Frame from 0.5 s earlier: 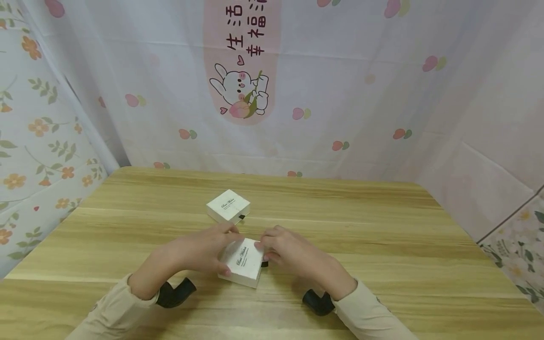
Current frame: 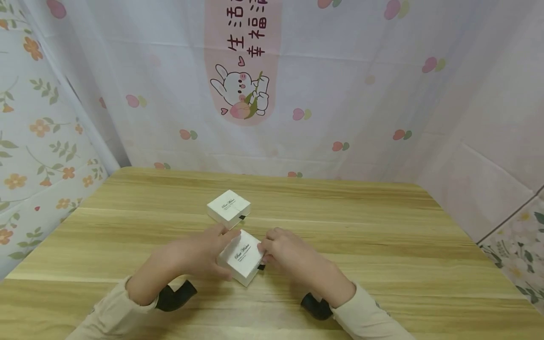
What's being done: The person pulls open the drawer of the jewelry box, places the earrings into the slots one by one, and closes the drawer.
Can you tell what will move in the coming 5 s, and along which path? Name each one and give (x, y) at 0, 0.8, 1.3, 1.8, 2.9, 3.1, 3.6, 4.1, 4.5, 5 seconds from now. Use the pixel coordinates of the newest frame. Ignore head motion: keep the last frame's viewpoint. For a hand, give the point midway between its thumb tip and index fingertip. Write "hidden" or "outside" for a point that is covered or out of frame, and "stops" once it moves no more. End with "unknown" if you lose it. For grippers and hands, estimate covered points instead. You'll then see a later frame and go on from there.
white jewelry box: (243, 257) (247, 250) (248, 250) (256, 248) (278, 233) (281, 229) (288, 222) (290, 218) stops
left hand: (239, 255) (245, 260) (246, 260) (255, 254) (279, 235) (283, 231) (288, 223) (291, 218) stops
right hand: (265, 259) (268, 263) (270, 261) (275, 261) (296, 248) (298, 243) (304, 234) (306, 229) stops

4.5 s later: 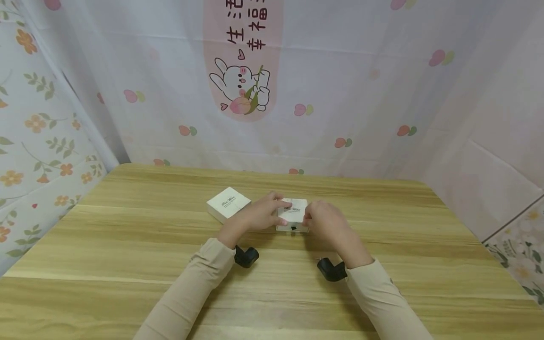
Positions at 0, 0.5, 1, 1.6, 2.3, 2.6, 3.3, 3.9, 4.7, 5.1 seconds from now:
white jewelry box: (228, 204) (228, 204) (228, 204) (228, 204) (228, 204) (228, 204) (224, 208) (227, 207) (226, 215) (227, 222)
left hand: (293, 214) (293, 214) (293, 214) (293, 214) (270, 194) (244, 189) (226, 201) (226, 203) (226, 208) (226, 215)
right hand: (308, 226) (309, 226) (309, 225) (308, 224) (284, 212) (263, 206) (237, 211) (239, 211) (239, 219) (241, 226)

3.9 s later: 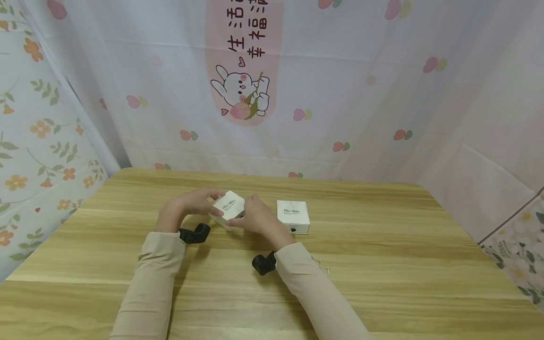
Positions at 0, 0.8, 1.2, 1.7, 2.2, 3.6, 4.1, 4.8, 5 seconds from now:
white jewelry box: (229, 209) (228, 216) (229, 223) (232, 231) (235, 240) (246, 259) (248, 260) stops
left hand: (227, 206) (226, 211) (227, 218) (228, 228) (226, 245) (232, 273) (232, 273) (261, 261) (264, 263)
right hand: (239, 213) (240, 221) (241, 228) (245, 238) (249, 246) (260, 261) stops

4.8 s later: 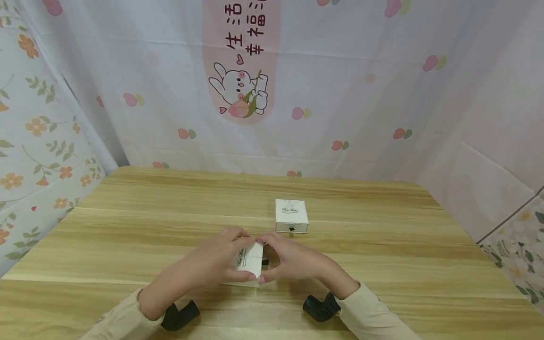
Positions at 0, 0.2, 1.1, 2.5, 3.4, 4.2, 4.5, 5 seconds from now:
right hand: (258, 261) (257, 260) (269, 264) (268, 266) (280, 267) (287, 268) (290, 267) (294, 267)

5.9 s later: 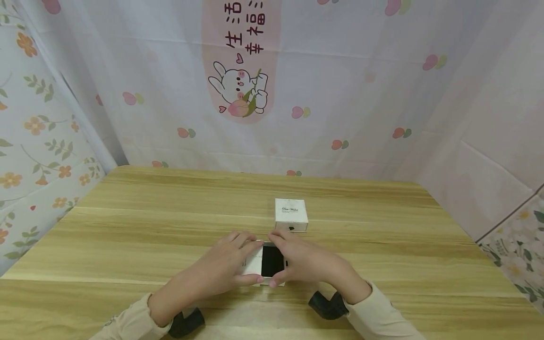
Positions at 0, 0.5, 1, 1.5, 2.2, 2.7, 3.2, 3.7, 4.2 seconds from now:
white jewelry box: (247, 263) (251, 261) (249, 261) (249, 261) (251, 265) (251, 267) (251, 266) (247, 280) (247, 280)
white drawer with black lining: (273, 263) (273, 263) (273, 262) (275, 262) (281, 264) (287, 264) stops
left hand: (266, 261) (267, 260) (266, 261) (267, 261) (266, 262) (267, 263) (267, 262) (274, 262) (278, 263)
right hand: (272, 258) (268, 262) (269, 262) (274, 263) (284, 263) (290, 263) stops

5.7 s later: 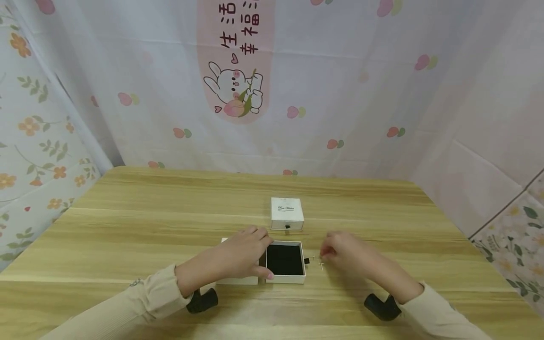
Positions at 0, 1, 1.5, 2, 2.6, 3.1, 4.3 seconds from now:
small gold earring: (321, 265) (322, 266) (323, 265) (324, 262) (320, 253) (307, 247) (280, 247)
right hand: (326, 260) (326, 266) (327, 266) (328, 263) (325, 253) (311, 248) (285, 251)

